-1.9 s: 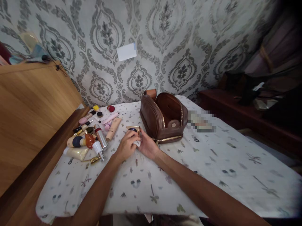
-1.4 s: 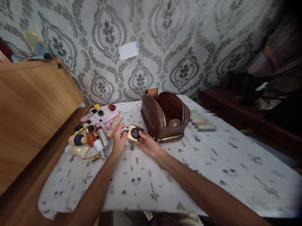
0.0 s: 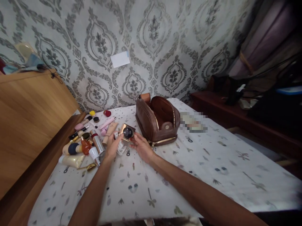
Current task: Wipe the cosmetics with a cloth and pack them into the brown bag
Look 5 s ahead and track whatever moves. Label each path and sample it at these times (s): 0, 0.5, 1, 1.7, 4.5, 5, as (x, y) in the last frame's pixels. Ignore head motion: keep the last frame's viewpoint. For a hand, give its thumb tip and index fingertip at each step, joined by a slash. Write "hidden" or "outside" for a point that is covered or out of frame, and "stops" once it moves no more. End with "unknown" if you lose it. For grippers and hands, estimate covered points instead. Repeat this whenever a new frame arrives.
square gold cosmetic jar with black cap: (127, 132) (127, 133) (130, 141) (154, 110) hidden hidden
small white cloth: hidden hidden (123, 141) (126, 142) (128, 145) (127, 144)
right hand: (134, 134)/(134, 134) (134, 135)/(134, 132) (133, 135)/(130, 137) (160, 106)/(154, 100) unknown

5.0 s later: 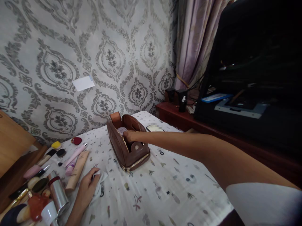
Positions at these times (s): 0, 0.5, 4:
left hand: (99, 173)/(100, 170) (100, 173)/(100, 170) outside

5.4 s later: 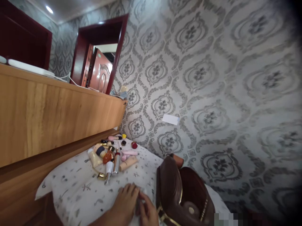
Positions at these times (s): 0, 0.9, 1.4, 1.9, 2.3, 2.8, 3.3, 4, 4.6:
small white cloth: hidden hidden hidden hidden hidden (133, 189) (133, 188) (133, 187) (140, 191)
orange bottle: (108, 157) (108, 157) (110, 154) (112, 151) (144, 195) (144, 192) (148, 201) (142, 186) (144, 193)
left hand: (132, 206)/(138, 189) (113, 155)/(111, 151) unknown
right hand: (139, 201)/(136, 193) (141, 200)/(136, 194) (141, 203)/(136, 197) (142, 201)/(137, 196) (146, 197)/(144, 189) (153, 192)/(148, 191) (152, 194)/(147, 195) (150, 195)/(149, 194) (146, 196)/(146, 187)

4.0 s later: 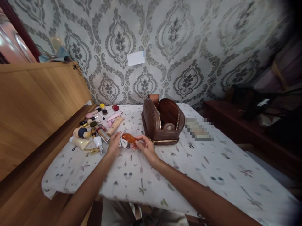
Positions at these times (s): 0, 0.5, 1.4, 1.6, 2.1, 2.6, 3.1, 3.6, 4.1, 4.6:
small white cloth: (123, 143) (129, 141) (130, 142) (128, 147) (125, 141) (127, 147) (129, 154) (141, 151) (169, 140) (164, 142)
orange bottle: (128, 138) (133, 141) (136, 138) (136, 138) (137, 142) (137, 141) (133, 145) (144, 140) (177, 113) (171, 115)
left hand: (122, 131)/(124, 135) (129, 137)/(131, 132) (133, 145)/(135, 133) (132, 140)/(134, 135) (129, 137)/(127, 133) unknown
right hand: (135, 141)/(136, 140) (133, 142)/(133, 136) (138, 136)/(138, 135) (137, 138)/(138, 136) (132, 144)/(137, 140) (132, 146)/(136, 140) (138, 135)/(137, 132) (152, 129)/(151, 131) (185, 102)/(185, 105) (174, 108)/(174, 110)

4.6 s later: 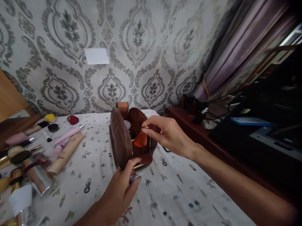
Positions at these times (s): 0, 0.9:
orange bottle: (141, 139) (141, 150)
right hand: (144, 129)/(144, 130) (150, 145)/(150, 148)

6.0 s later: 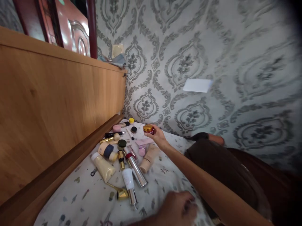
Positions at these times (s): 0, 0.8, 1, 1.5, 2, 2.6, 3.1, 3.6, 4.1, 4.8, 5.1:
small white cloth: hidden hidden hidden hidden hidden (166, 178) (167, 195) (173, 190) (177, 192) (172, 192) (178, 196)
red jar with gold lid: (149, 129) (160, 161) stops
round pink jar: (117, 127) (117, 127) (117, 127) (115, 127) (122, 122) (186, 178) (187, 201) (188, 194) (192, 197) (192, 193) (196, 198)
left hand: (197, 208)/(198, 213) (185, 202)/(186, 206) (187, 204)/(186, 206) unknown
right hand: (144, 133)/(147, 125) (157, 166)/(161, 157) (154, 160)/(158, 150) (114, 130)/(117, 125) (120, 120)/(121, 121) (191, 173)/(185, 170) (194, 204)/(183, 190) (189, 206)/(189, 190) (182, 203)/(186, 182) (187, 198)/(188, 180) (186, 203)/(194, 186)

